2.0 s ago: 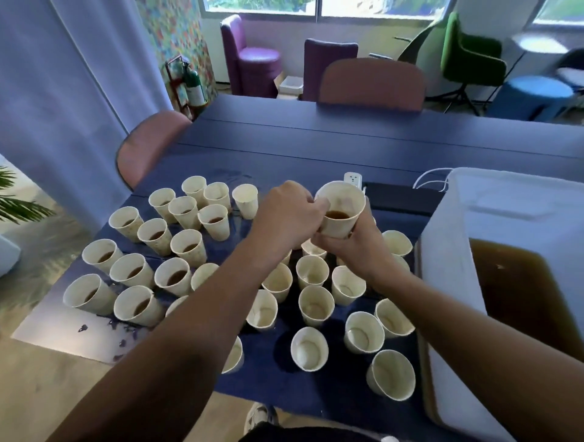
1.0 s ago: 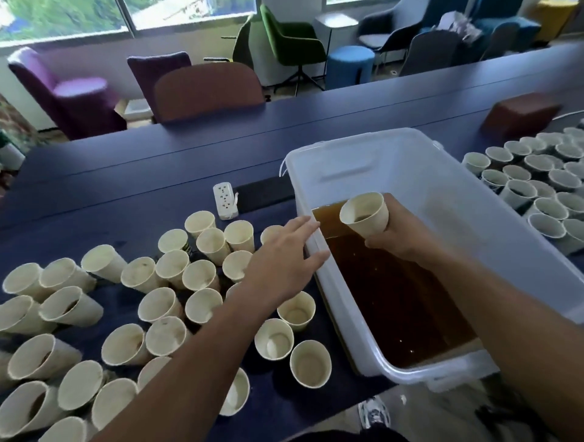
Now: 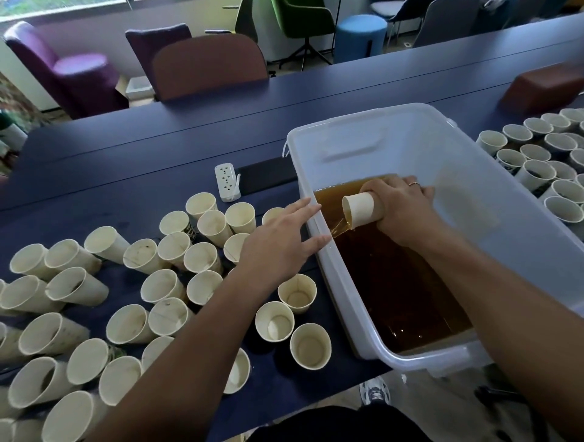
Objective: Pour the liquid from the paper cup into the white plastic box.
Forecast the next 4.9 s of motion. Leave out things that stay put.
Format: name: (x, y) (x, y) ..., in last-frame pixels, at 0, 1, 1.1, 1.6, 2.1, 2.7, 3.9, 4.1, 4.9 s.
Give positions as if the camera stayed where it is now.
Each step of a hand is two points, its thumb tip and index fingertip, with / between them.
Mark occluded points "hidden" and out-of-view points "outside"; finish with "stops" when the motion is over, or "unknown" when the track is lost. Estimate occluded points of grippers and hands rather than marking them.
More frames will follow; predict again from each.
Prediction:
white paper cup: (361, 210) (359, 204) (360, 210) (308, 153) (130, 211) (95, 287) (116, 296) stops
left hand: (330, 231)/(320, 199) (330, 232)/(320, 199) (330, 231)/(320, 198) (257, 161)/(265, 164) (87, 211)/(95, 211) (62, 299)/(68, 304) (88, 302)/(91, 290) (82, 306)/(87, 292) (60, 308)/(66, 296)
right hand: (379, 217)/(362, 191) (374, 213)/(367, 188) (382, 218)/(367, 194) (314, 182)/(324, 136) (143, 230)/(155, 171) (136, 256)/(142, 253) (106, 228)/(121, 237) (117, 233)/(124, 240) (58, 258)/(77, 253)

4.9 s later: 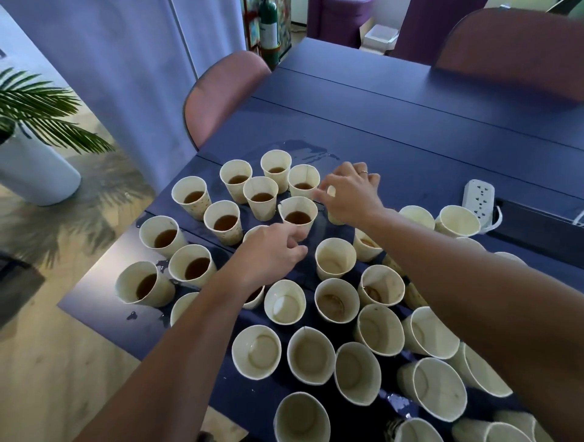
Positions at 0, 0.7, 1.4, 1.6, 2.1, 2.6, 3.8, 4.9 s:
white paper cup: (297, 215) (310, 211) (500, 277) outside outside outside outside outside
left hand: (304, 244)/(307, 232) (290, 251)/(295, 244) (514, 332)/(455, 279) outside/(576, 323) outside outside outside outside
right hand: (312, 188)/(320, 189) (331, 190)/(333, 206) (562, 248)/(567, 293) outside unknown

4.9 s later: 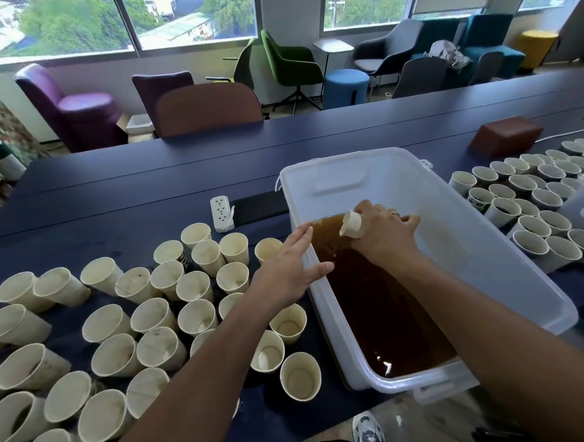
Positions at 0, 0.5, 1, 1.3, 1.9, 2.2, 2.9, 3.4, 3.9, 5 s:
white paper cup: (352, 225) (284, 190) (132, 249) (57, 281) (53, 314) (65, 325) stops
dotted paper cup: (32, 367) (32, 367) (32, 367) (32, 367) (32, 367) (32, 367) (22, 362) (17, 336) (173, 263) (357, 214)
left hand: (329, 262)/(311, 221) (294, 227)/(254, 184) (151, 272)/(111, 254) (60, 335)/(19, 307) outside outside outside outside (119, 264)/(127, 287) (323, 268)/(306, 227)
right hand: (352, 235)/(360, 213) (261, 195)/(293, 162) (123, 214)/(133, 229) (60, 249)/(60, 261) (55, 298)/(62, 303) (66, 308)/(82, 314) (63, 310)/(68, 305) (85, 344)/(78, 321) (153, 311)/(160, 255) (351, 240)/(365, 204)

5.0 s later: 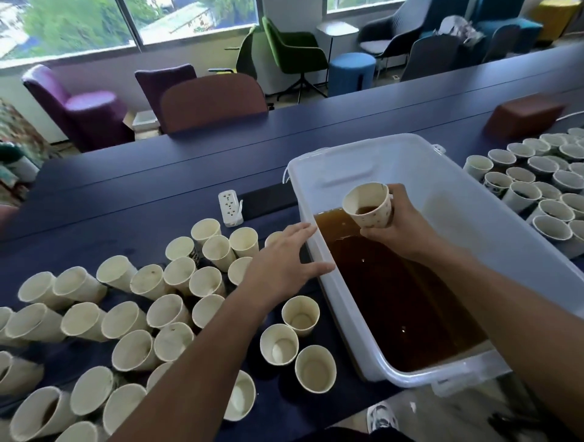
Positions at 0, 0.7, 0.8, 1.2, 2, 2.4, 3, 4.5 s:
dotted paper cup: (369, 205) (362, 226) (361, 227) (361, 234) (368, 257) (336, 198) (139, 308) (75, 361)
left hand: (335, 262)/(317, 220) (334, 264)/(317, 221) (333, 264)/(316, 220) (333, 265)/(317, 221) (334, 264)/(319, 221) (301, 220)/(300, 211) (93, 315)/(103, 310) (9, 420)/(8, 424)
right hand: (363, 233)/(377, 195) (370, 248)/(369, 211) (371, 247)/(369, 211) (377, 241)/(359, 214) (386, 253)/(366, 234) (340, 223)/(344, 180) (130, 348)/(126, 298) (76, 343)/(84, 344)

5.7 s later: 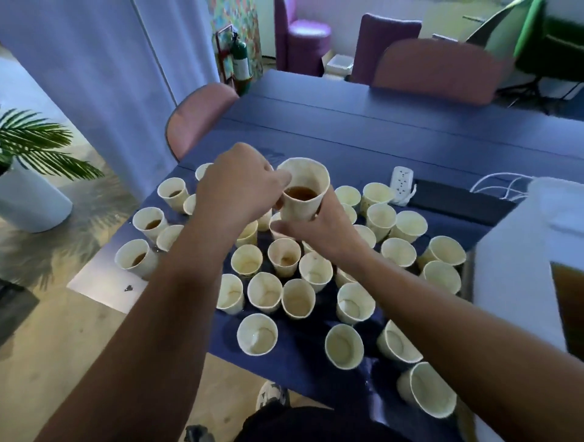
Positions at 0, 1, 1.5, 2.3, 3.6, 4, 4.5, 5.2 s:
white paper cup: (302, 188) outside outside outside (576, 302) (576, 309) (474, 193) (213, 234)
left hand: (277, 175)/(269, 196) (577, 301)/(583, 265) outside/(571, 268) (575, 331)/(567, 269) (581, 332)/(571, 271) (582, 329)/(572, 273) (442, 175)/(444, 168) (187, 227)/(193, 229)
right hand: (271, 226)/(293, 185) outside outside outside outside outside (451, 230)/(482, 169) (221, 214)/(221, 218)

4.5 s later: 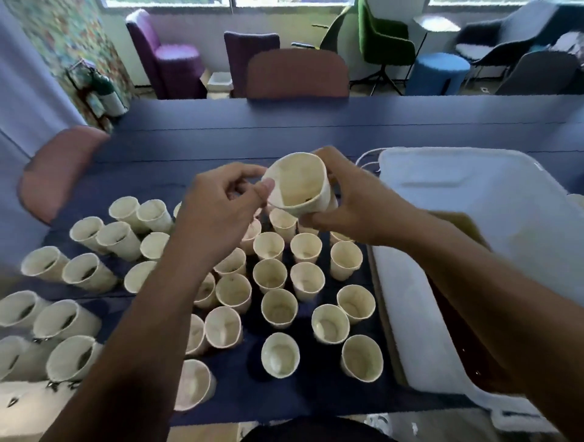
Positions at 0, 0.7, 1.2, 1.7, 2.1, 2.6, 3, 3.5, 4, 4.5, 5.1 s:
white paper cup: (300, 184) (82, 311) (99, 316) (105, 319) stops
white paper cup: (73, 358) (73, 358) (73, 358) (71, 365) (68, 370) (67, 322) (207, 239) (449, 190) (446, 224) (437, 235) (438, 233)
left hand: (266, 178)/(268, 171) (35, 318)/(45, 318) (33, 373)/(35, 378) (44, 370)/(44, 392) (34, 383)/(41, 397) (1, 337)/(21, 340) (139, 234)/(162, 260) (372, 265)/(381, 257) (421, 265)/(412, 226) (420, 274)/(407, 229) (420, 275)/(408, 229)
right hand: (290, 223)/(300, 163) (76, 287)/(82, 290) (103, 295)/(109, 304) (99, 292)/(101, 282) (97, 302)/(93, 299) (64, 372)/(54, 313) (176, 282)/(182, 244) (421, 219)/(437, 189) (446, 249)/(461, 220) (447, 254)/(456, 224) (453, 245)/(465, 216)

